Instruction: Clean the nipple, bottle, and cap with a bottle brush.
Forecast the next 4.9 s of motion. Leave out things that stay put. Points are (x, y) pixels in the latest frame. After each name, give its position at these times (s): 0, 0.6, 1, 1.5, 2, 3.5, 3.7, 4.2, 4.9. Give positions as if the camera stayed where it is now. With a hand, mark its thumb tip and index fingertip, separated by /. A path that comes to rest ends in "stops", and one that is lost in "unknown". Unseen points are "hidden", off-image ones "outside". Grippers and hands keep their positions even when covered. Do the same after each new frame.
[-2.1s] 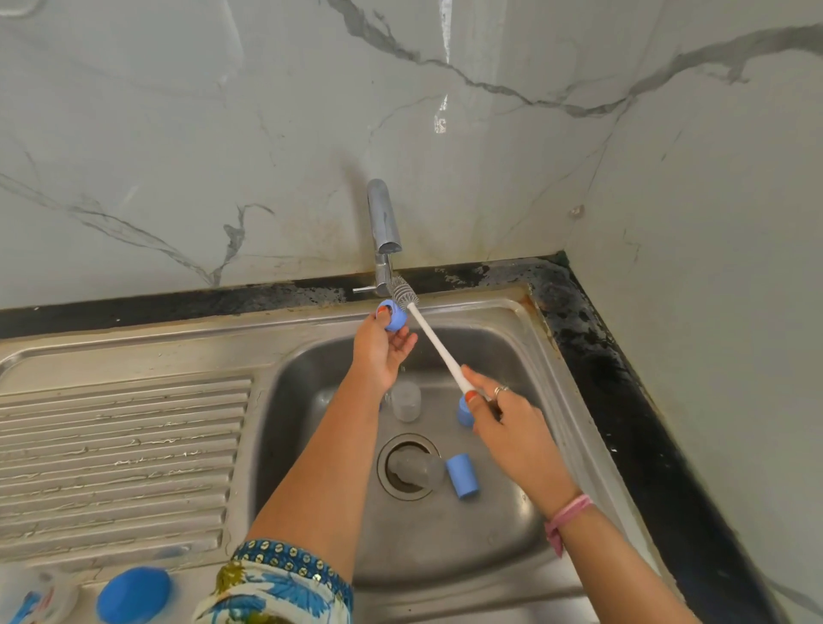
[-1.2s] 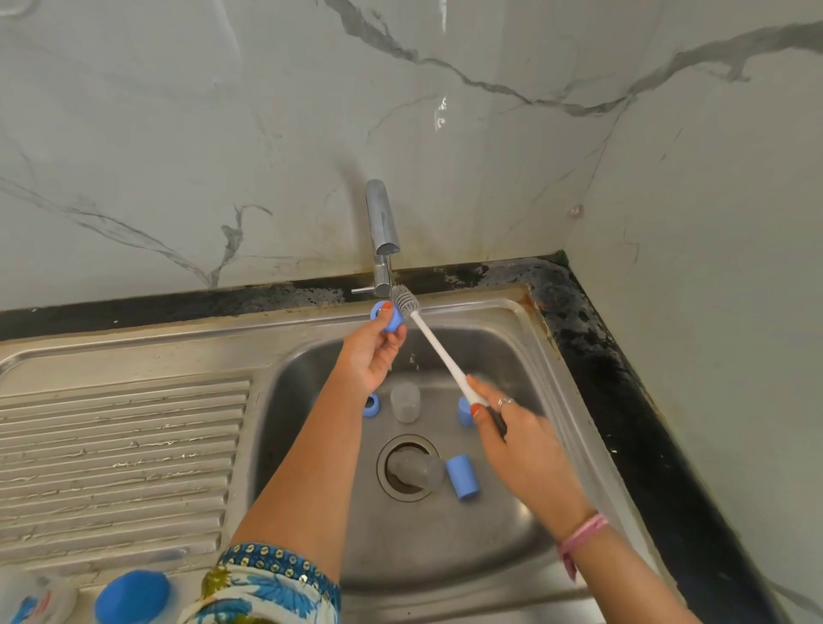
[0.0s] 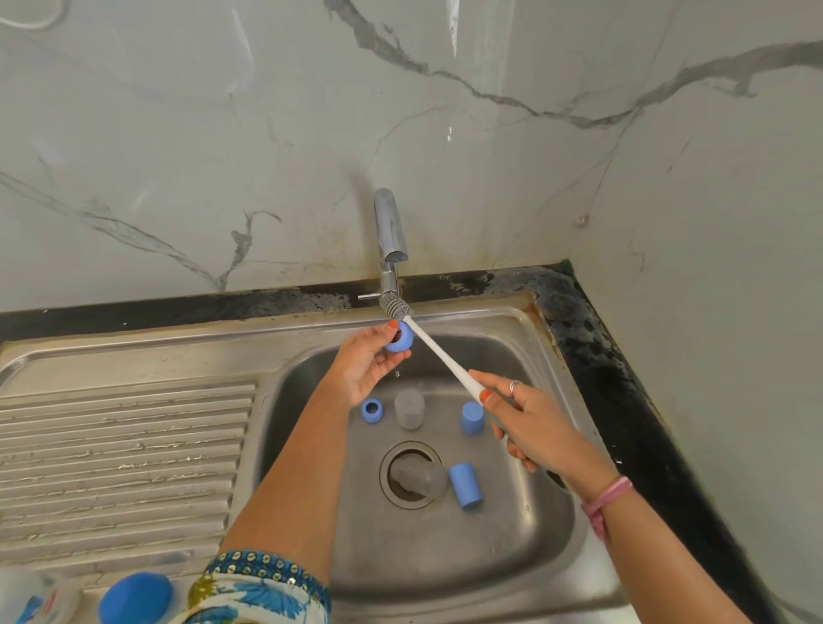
white and grey bottle brush: (469, 383) (475, 400) (499, 396) (477, 397) (466, 413) (479, 402) (477, 401) (476, 402) (505, 410)
left hand: (393, 325)/(399, 328) (385, 320)/(391, 313) (388, 311)/(394, 323) (391, 316)/(405, 317) (384, 306)/(390, 331) (393, 315)/(404, 319) (398, 298)/(408, 326) (399, 306)/(402, 316) (414, 336)/(394, 311)
right hand: (486, 388)/(469, 366) (489, 409)/(474, 382) (516, 419)/(507, 397) (494, 412)/(484, 400) (479, 423)/(469, 410) (496, 410)/(484, 406) (491, 411)/(480, 404) (488, 411)/(476, 402) (514, 422)/(507, 412)

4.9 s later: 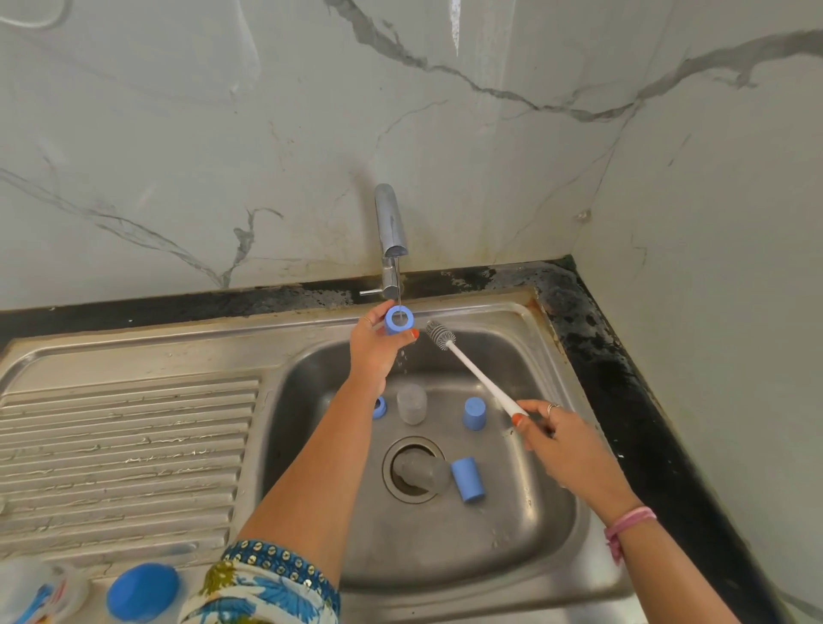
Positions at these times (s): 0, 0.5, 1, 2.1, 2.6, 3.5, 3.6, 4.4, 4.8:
white and grey bottle brush: (507, 404) (499, 407) (492, 401) (498, 396) (496, 399) (350, 457) (295, 470) (171, 483) (208, 492)
blue bottle collar ring: (400, 319) (401, 320) (393, 325) (395, 314) (387, 334) (180, 418) (117, 414) (36, 500) (46, 503)
chrome faucet handle: (372, 291) (372, 291) (372, 291) (380, 296) (389, 280) stops
left hand: (416, 331)/(396, 306) (393, 313)/(410, 320) (389, 318)/(398, 321) (406, 316)/(402, 314) (398, 352)/(390, 337) (191, 434)/(154, 444) (128, 437)/(98, 435) (34, 516)/(18, 506) (39, 467)/(25, 438)
right hand: (516, 416)/(509, 407) (507, 418)/(503, 410) (500, 412)/(496, 404) (507, 407)/(501, 393) (519, 425)/(504, 389) (352, 481)/(358, 464) (297, 482)/(293, 476) (171, 495)/(173, 490) (210, 503)/(206, 499)

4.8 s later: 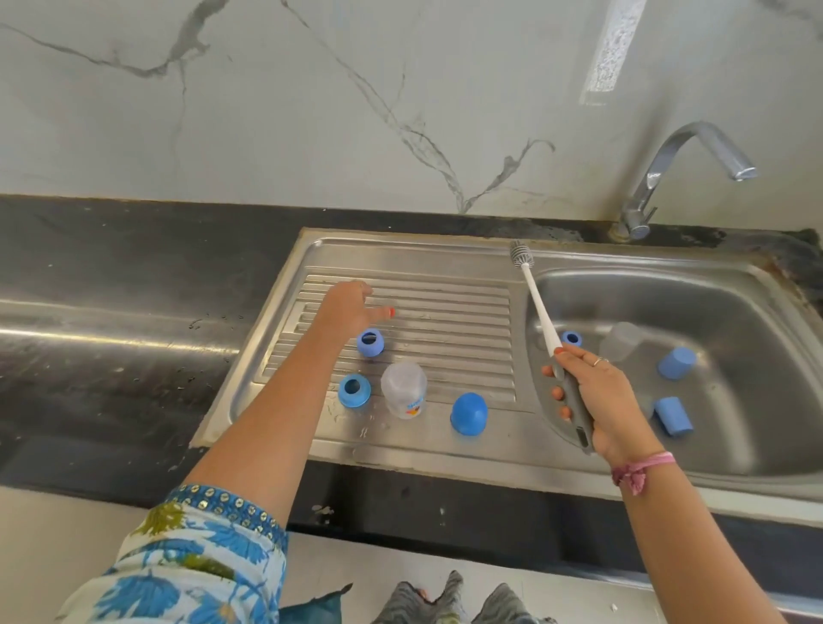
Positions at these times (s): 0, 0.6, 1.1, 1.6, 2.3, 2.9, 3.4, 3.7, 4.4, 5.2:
white and grey bottle brush: (554, 344) (705, 377) (800, 391) (766, 391) (764, 374) (756, 354) (757, 344) (755, 338) (771, 345) (782, 342)
small clear baby bottle: (621, 402) (621, 402) (621, 402) (634, 373) (655, 327) (634, 253) (574, 299) (658, 268) (635, 260) (641, 262)
chrome faucet handle: (646, 217) (646, 217) (646, 217) (646, 217) (646, 217) (641, 220) (627, 223) stops
left hand: (394, 309)/(368, 290) (536, 303)/(529, 298) (649, 373)/(642, 362) (634, 408)/(648, 371) (682, 349)/(660, 295) (663, 262)/(665, 207) (607, 281)/(576, 288) (666, 242)/(651, 262) (648, 237)/(631, 257) (654, 242)/(628, 259)
right hand: (558, 351)/(549, 349) (711, 389)/(705, 379) (807, 400)/(793, 390) (773, 396)/(762, 387) (768, 382)/(761, 372) (758, 363)/(757, 354) (759, 353)/(757, 343) (755, 350)/(754, 339) (771, 357)/(771, 342) (789, 354)/(781, 343)

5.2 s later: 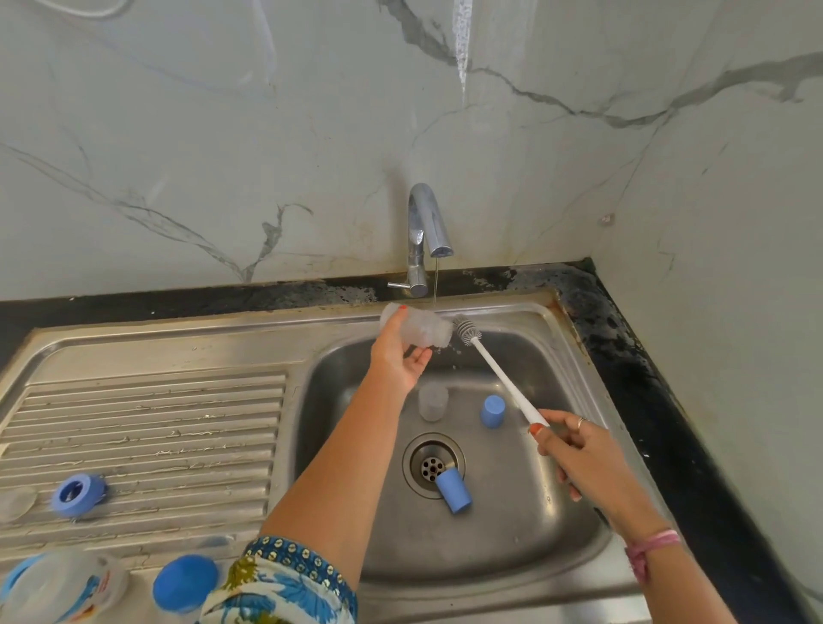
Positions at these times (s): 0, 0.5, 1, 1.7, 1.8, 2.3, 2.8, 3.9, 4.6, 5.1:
white and grey bottle brush: (531, 413) (525, 413) (501, 402) (512, 403) (503, 403) (503, 389) (520, 377) (523, 375) (526, 373) (545, 368)
small clear baby bottle: (417, 327) (421, 337) (436, 315) (434, 331) (421, 336) (411, 323) (428, 320) (396, 319) (395, 312) (405, 307)
left hand: (414, 310)/(406, 324) (418, 318)/(414, 322) (427, 281)/(444, 303) (426, 311)/(414, 322) (421, 309)/(414, 324) (407, 288)/(404, 312) (418, 297)/(421, 315) (381, 295)/(380, 309) (385, 283)/(376, 305) (399, 279)/(391, 295)
right hand: (535, 428)/(532, 413) (540, 431)/(530, 400) (494, 413)/(490, 406) (514, 407)/(505, 368) (507, 409)/(496, 369) (510, 403)/(493, 368) (524, 385)/(507, 351) (556, 403)/(524, 364) (557, 404)/(527, 368) (578, 389)/(549, 357)

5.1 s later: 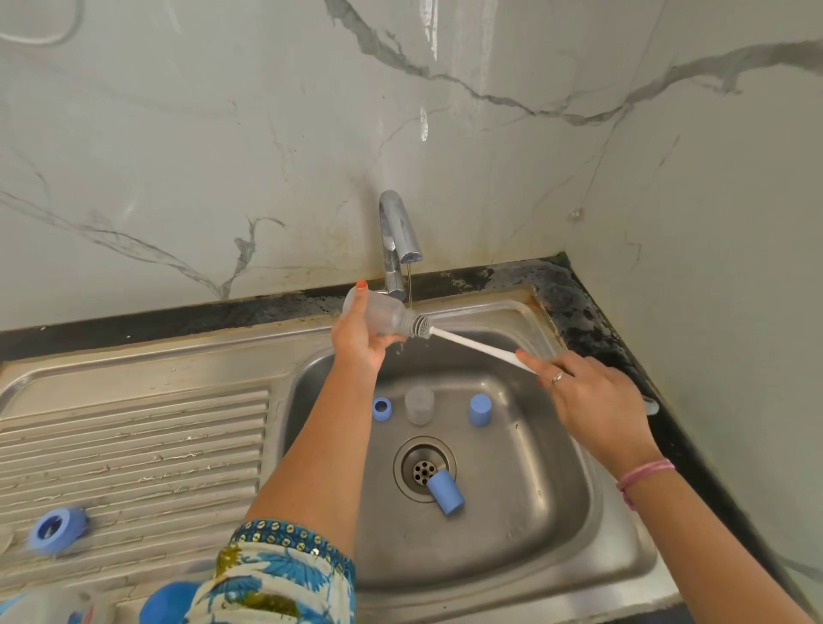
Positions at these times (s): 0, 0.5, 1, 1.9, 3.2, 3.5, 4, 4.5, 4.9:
white and grey bottle brush: (523, 364) (525, 382) (503, 396) (512, 387) (517, 381) (501, 387) (465, 388) (472, 366) (483, 375)
small clear baby bottle: (383, 314) (377, 322) (387, 321) (370, 301) (381, 301) (361, 307) (402, 280) (417, 283) (383, 305)
left hand: (374, 286)/(369, 302) (371, 299)/(365, 309) (383, 302)/(378, 308) (382, 281)/(373, 294) (388, 275)/(389, 292) (372, 271)/(378, 305) (412, 259)/(418, 274) (422, 263)/(430, 277) (392, 278)/(400, 296)
right hand: (556, 383)/(526, 354) (537, 399)/(519, 372) (513, 402)/(502, 415) (526, 401)/(515, 363) (554, 436)/(533, 377) (556, 437)/(526, 382) (466, 394)/(445, 396) (465, 384)/(451, 377) (502, 391)/(491, 367)

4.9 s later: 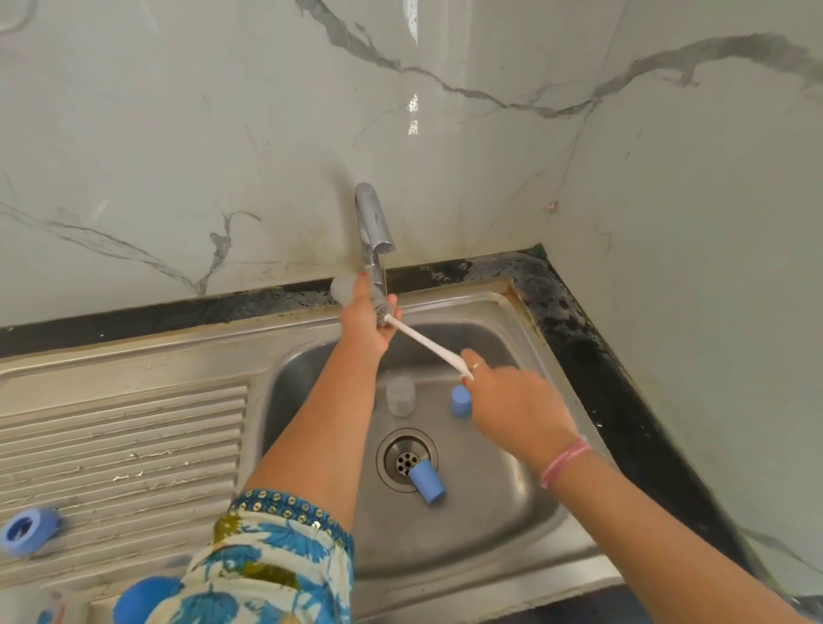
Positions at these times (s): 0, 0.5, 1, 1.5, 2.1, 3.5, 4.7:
white and grey bottle brush: (458, 363) (434, 383) (493, 392) (429, 388) (425, 372) (411, 381) (408, 372)
small clear baby bottle: (360, 297) (362, 304) (374, 307) (357, 299) (364, 289) (346, 285) (346, 273)
left hand: (368, 270)/(377, 288) (347, 280)/(375, 294) (400, 307)/(393, 303) (372, 288)/(348, 301) (382, 284)/(360, 283) (371, 269)/(347, 293) (348, 272)/(362, 276)
right hand: (476, 378)/(466, 355) (434, 389)/(417, 400) (491, 402)/(474, 388) (433, 415)/(433, 401) (430, 387)/(432, 340) (421, 401)/(418, 337) (420, 398)/(414, 329)

